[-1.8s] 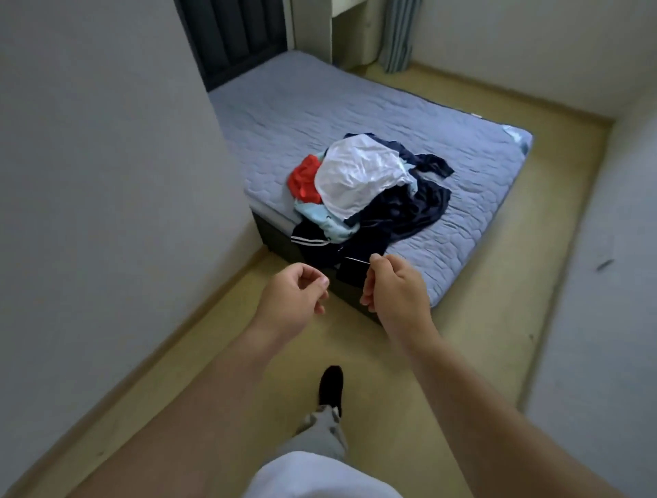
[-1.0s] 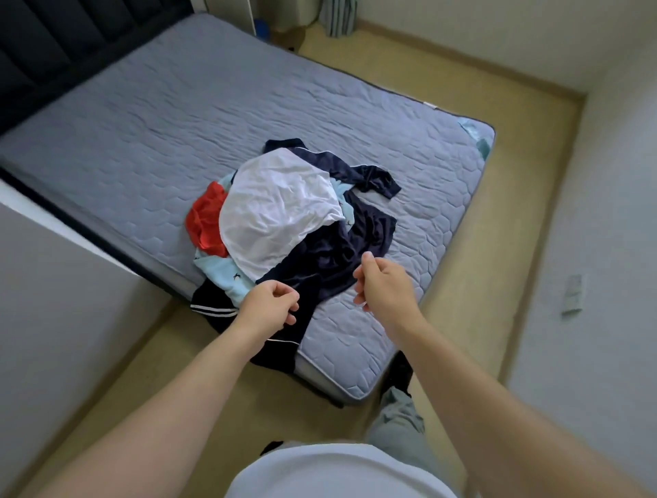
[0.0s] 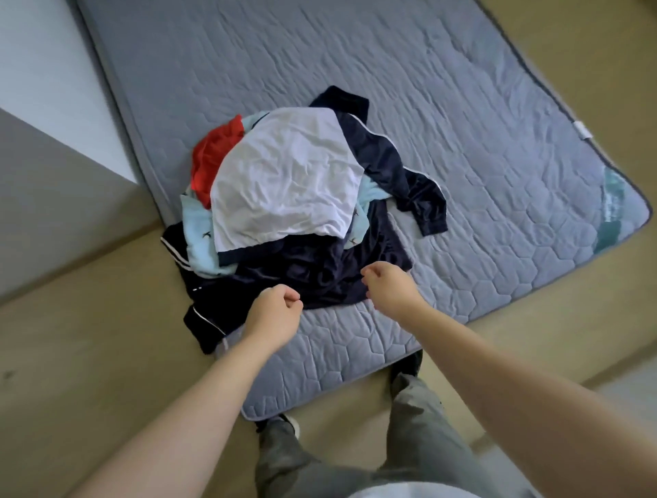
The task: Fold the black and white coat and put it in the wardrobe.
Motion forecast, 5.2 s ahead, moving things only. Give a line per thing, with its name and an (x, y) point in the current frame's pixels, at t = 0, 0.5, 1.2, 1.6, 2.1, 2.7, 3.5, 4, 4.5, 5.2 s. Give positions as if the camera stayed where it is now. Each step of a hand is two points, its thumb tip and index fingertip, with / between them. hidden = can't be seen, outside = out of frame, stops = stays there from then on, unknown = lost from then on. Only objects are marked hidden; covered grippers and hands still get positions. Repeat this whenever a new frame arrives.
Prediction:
black and white zip-up jacket: (293, 180) (293, 180) (306, 176) (345, 239) (364, 258) (357, 224) (338, 243) (329, 257) (306, 298) (293, 282)
left hand: (296, 298)/(297, 296) (342, 258)/(341, 254) (337, 234)/(335, 223) (348, 229)/(358, 221) (343, 145)/(330, 182) (267, 267)/(245, 291) (257, 299)/(271, 276) (227, 258)/(219, 238) unknown
right hand: (369, 268)/(361, 276) (391, 248)/(387, 244) (402, 259)/(399, 275) (394, 293)/(395, 271) (420, 287)/(428, 294) (392, 130)/(386, 152) (408, 266)/(387, 226) (409, 358)/(424, 332) (350, 281)/(373, 274) (384, 337)/(306, 262)

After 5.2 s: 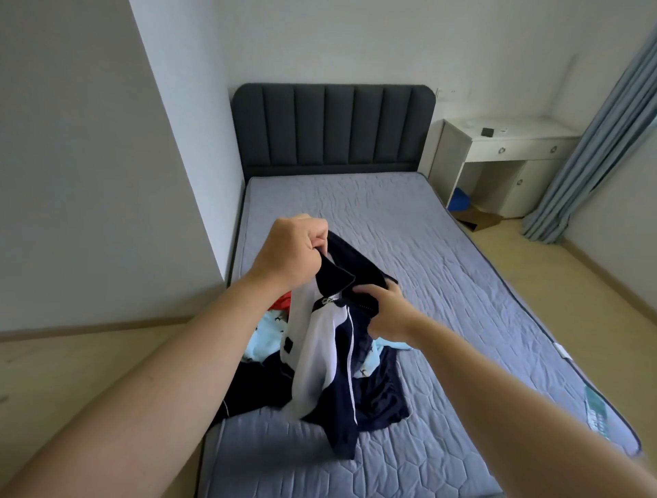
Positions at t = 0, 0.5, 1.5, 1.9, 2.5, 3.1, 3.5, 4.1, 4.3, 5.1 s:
black and white zip-up jacket: (326, 339) (336, 326) (411, 336) (474, 346) (572, 320) (562, 294) (550, 285) (534, 356) (542, 395) (412, 400)
left hand: (296, 253)/(311, 256) (273, 263)/(294, 256) (361, 299)/(379, 272) (431, 268)/(417, 278) (486, 294)/(491, 291) (496, 264)/(497, 273) (490, 263)/(494, 276) (490, 332)/(453, 364) (501, 400)/(466, 426) (350, 377)/(348, 385)
right hand: (379, 330)/(354, 291) (386, 255)/(395, 263) (444, 291)/(463, 275) (544, 288)/(555, 297) (618, 316)/(639, 303) (624, 266)/(624, 265) (599, 253)/(623, 264) (580, 337)/(602, 337) (590, 373)/(614, 371) (430, 347)/(437, 349)

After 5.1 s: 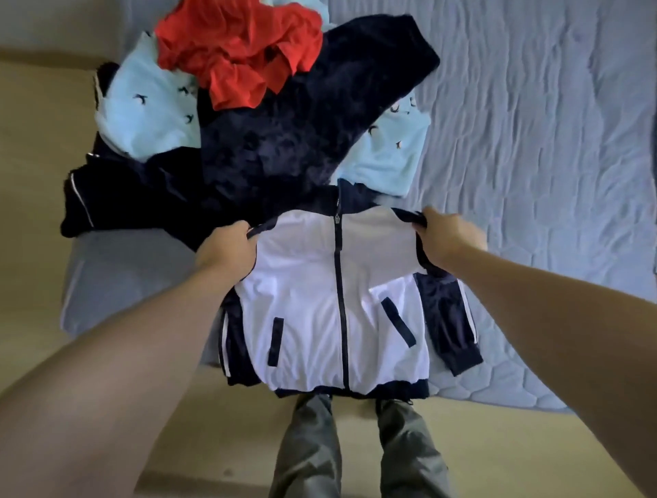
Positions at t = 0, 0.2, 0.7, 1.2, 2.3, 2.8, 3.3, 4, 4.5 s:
black and white zip-up jacket: (341, 298) (336, 271) (337, 257) (337, 254) (338, 250) (337, 248) (353, 244) (362, 246) (349, 248)
left hand: (249, 232)/(240, 246) (250, 193)/(239, 202) (254, 195)/(236, 175) (300, 138)/(297, 124) (300, 166)/(304, 130) (369, 282)/(386, 269) (404, 268)/(410, 257) (401, 220)/(399, 212) (386, 225)/(378, 231)
right hand: (421, 218)/(433, 226) (419, 187)/(419, 183) (396, 194)/(401, 168) (368, 153)/(363, 142) (367, 173)/(349, 147) (445, 284)/(459, 268) (539, 232)/(536, 226) (404, 318)/(395, 273) (379, 329)/(369, 322)

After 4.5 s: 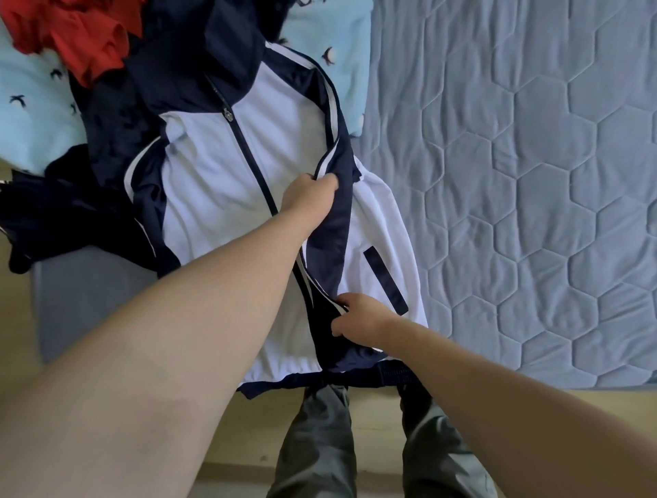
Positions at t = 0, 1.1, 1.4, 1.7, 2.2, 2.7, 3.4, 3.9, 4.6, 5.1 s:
black and white zip-up jacket: (282, 226) (283, 226) (296, 220) (303, 222) (295, 226) (282, 222) (273, 230) (249, 233) (221, 239) (236, 231)
left hand: (331, 182)/(325, 192) (265, 133)/(268, 110) (300, 101)/(295, 108) (277, 87)/(281, 92) (279, 151)/(286, 161) (291, 243)/(278, 232) (232, 351)/(220, 336) (139, 241)/(131, 241) (129, 266)/(116, 262) (230, 297)/(231, 294)
right hand: (340, 326)/(329, 317) (339, 186)/(335, 193) (370, 158)/(362, 154) (383, 165)/(372, 156) (359, 190)/(374, 189) (314, 321)/(315, 306) (303, 314)/(289, 286) (235, 272)/(225, 251) (160, 251)/(168, 261) (173, 258)/(201, 266)

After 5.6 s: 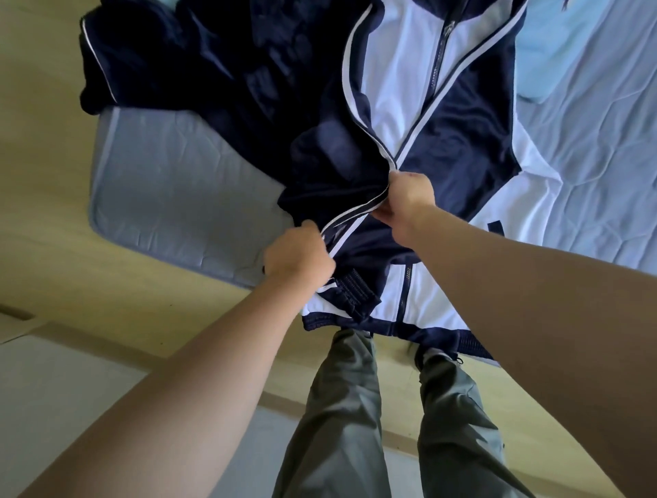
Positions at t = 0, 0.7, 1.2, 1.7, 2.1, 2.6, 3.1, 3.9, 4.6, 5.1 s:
black and white zip-up jacket: (406, 159) (416, 168) (424, 174) (428, 176) (426, 174) (420, 180) (422, 182) (426, 183) (431, 186) (431, 175)
left hand: (314, 251)/(306, 240) (331, 166)/(336, 173) (333, 134)/(339, 135) (319, 144)/(309, 130) (349, 210)/(339, 212) (330, 295)/(334, 284) (331, 298)/(325, 283) (430, 323)/(432, 324) (393, 153)/(382, 141) (403, 87)/(405, 65)
right hand: (385, 177)/(380, 183) (443, 234)/(446, 235) (483, 247)/(497, 242) (453, 262)/(467, 266) (466, 255)/(493, 277) (484, 306)/(484, 297) (470, 275)/(474, 286) (492, 297)/(498, 288) (485, 276)/(482, 243) (460, 244)/(470, 233)

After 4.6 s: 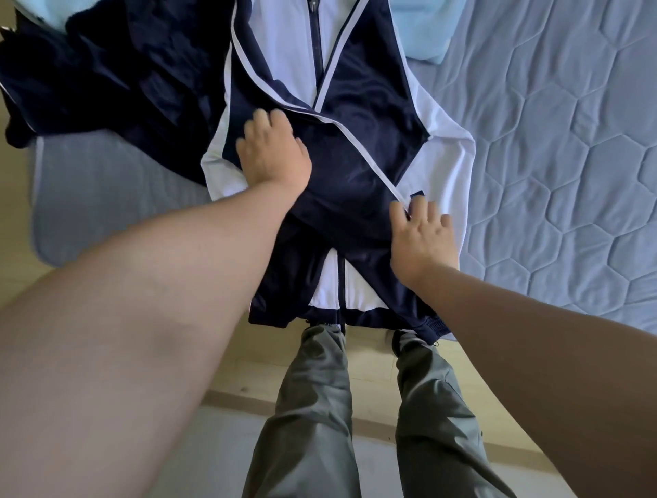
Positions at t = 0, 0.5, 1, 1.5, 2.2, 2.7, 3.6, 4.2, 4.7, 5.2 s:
black and white zip-up jacket: (337, 164) (335, 153) (330, 145) (323, 149) (321, 139) (320, 139) (326, 198) (337, 227) (332, 233) (334, 220)
left hand: (293, 137)/(280, 126) (284, 68)/(282, 46) outside (231, 21)/(224, 9) outside outside (273, 181)/(270, 158) (286, 285)/(279, 250) (209, 146)/(221, 178) (219, 148)/(221, 146)
right hand: (410, 247)/(401, 214) (381, 219)/(391, 207) (357, 11)/outside outside outside outside (366, 191)/(375, 179) (381, 310)/(363, 282) (417, 179)/(434, 186) (453, 134)/(449, 133)

